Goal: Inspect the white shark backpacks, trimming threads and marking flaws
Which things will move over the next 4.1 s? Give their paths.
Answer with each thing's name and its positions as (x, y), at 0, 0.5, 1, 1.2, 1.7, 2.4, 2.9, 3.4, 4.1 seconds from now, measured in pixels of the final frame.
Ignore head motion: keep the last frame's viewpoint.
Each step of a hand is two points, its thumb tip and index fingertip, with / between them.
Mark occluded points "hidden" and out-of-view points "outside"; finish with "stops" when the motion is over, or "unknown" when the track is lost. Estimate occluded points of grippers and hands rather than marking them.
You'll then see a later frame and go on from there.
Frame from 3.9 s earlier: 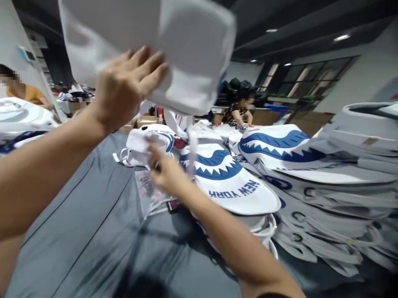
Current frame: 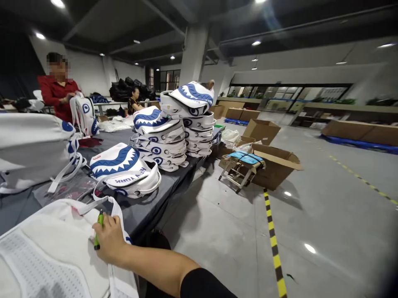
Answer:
white shark backpack: (56, 257) (90, 223) outside outside outside outside outside outside outside
green marker pen: (99, 230) (114, 223) (105, 235) (109, 245) (120, 235) (119, 232) (116, 232) (115, 228) (115, 227)
right hand: (131, 243)/(131, 227) (134, 246)/(135, 227) (140, 236)/(138, 224) (146, 220)/(143, 215) (137, 213)/(142, 215) (131, 215)/(138, 220) stops

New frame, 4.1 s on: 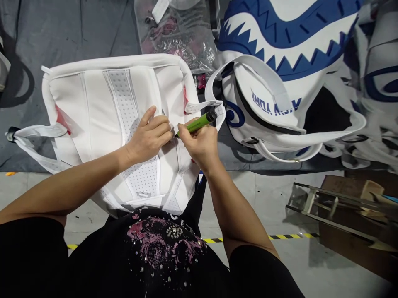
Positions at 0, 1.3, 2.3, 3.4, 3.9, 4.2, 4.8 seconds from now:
white shark backpack: (123, 134) (145, 185) (152, 207) (164, 181) (166, 179) (165, 178) (164, 176)
green marker pen: (197, 124) (189, 147) (164, 224) (183, 168) (185, 166) (176, 163) (177, 165)
left hand: (201, 133)/(203, 140) (201, 134)/(202, 121) (192, 136)/(211, 104) (204, 138)/(224, 107) (199, 136)/(215, 105) (201, 136)/(212, 104) (203, 134)/(212, 107)
right hand: (215, 126)/(223, 139) (219, 131)/(221, 133) (204, 196)/(192, 200) (215, 166)/(208, 154) (214, 161)/(206, 154) (207, 159)/(201, 152) (206, 158)/(202, 153)

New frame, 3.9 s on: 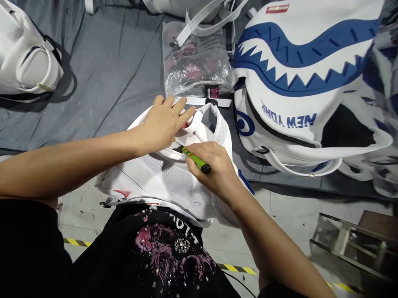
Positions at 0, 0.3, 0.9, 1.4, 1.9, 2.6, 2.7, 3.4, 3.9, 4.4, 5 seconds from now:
white shark backpack: (177, 170) (177, 169) (176, 167) (175, 168) (175, 170) (184, 171) (187, 170) (197, 167) (201, 166) stops
green marker pen: (196, 160) (189, 156) (189, 158) (187, 157) (184, 157) (175, 157) (175, 155) (170, 152) (167, 154) (165, 144) (167, 148)
left hand: (211, 135)/(228, 109) (213, 135)/(225, 107) (215, 133)/(226, 110) (218, 137)/(228, 109) (204, 138)/(227, 107) (194, 133)/(221, 106) (192, 133)/(221, 104) (185, 130)/(220, 96) (184, 130)/(212, 90) (185, 139)/(210, 90) (181, 128)/(208, 97)
right hand: (223, 157)/(216, 151) (217, 155)/(212, 149) (216, 154)/(213, 150) (216, 153)/(211, 149) (212, 152)/(208, 147) (204, 155)/(200, 151) (204, 154)/(201, 150) (199, 155)/(197, 152) (197, 158)/(196, 161) (196, 146)/(193, 141) (198, 152)/(195, 151)

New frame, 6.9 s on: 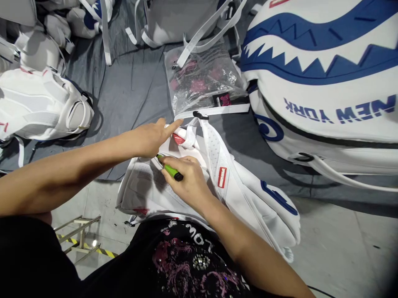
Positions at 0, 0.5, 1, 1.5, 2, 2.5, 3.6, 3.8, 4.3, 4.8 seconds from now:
white shark backpack: (208, 184) (210, 183) (210, 184) (209, 183) (209, 183) (208, 183) (205, 185) (202, 183) (187, 179) (196, 160)
green marker pen: (170, 168) (181, 170) (172, 169) (172, 169) (169, 167) (169, 166) (175, 169) (170, 165) hidden hidden
right hand: (201, 170)/(195, 165) (208, 171)/(203, 162) (204, 170)/(196, 164) (204, 171)/(196, 164) (197, 169)/(191, 166) (201, 170)/(194, 164) (202, 169)/(195, 162) (200, 171)/(193, 163) (256, 108)/(262, 106) unknown

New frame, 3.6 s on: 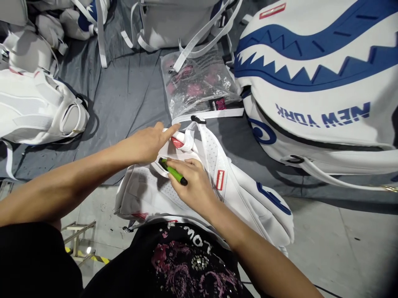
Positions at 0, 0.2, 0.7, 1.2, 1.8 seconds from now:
white shark backpack: (204, 187) (201, 186) (185, 182) (194, 163) (181, 180)
green marker pen: (174, 172) (168, 168) hidden hidden (202, 117)
left hand: (191, 150)/(213, 125) (191, 150)/(213, 125) (186, 148)/(211, 129) (182, 151)/(211, 130) (208, 133)/(212, 114)
right hand: (202, 171)/(194, 164) (199, 173)/(192, 166) (253, 110)/(258, 108) unknown

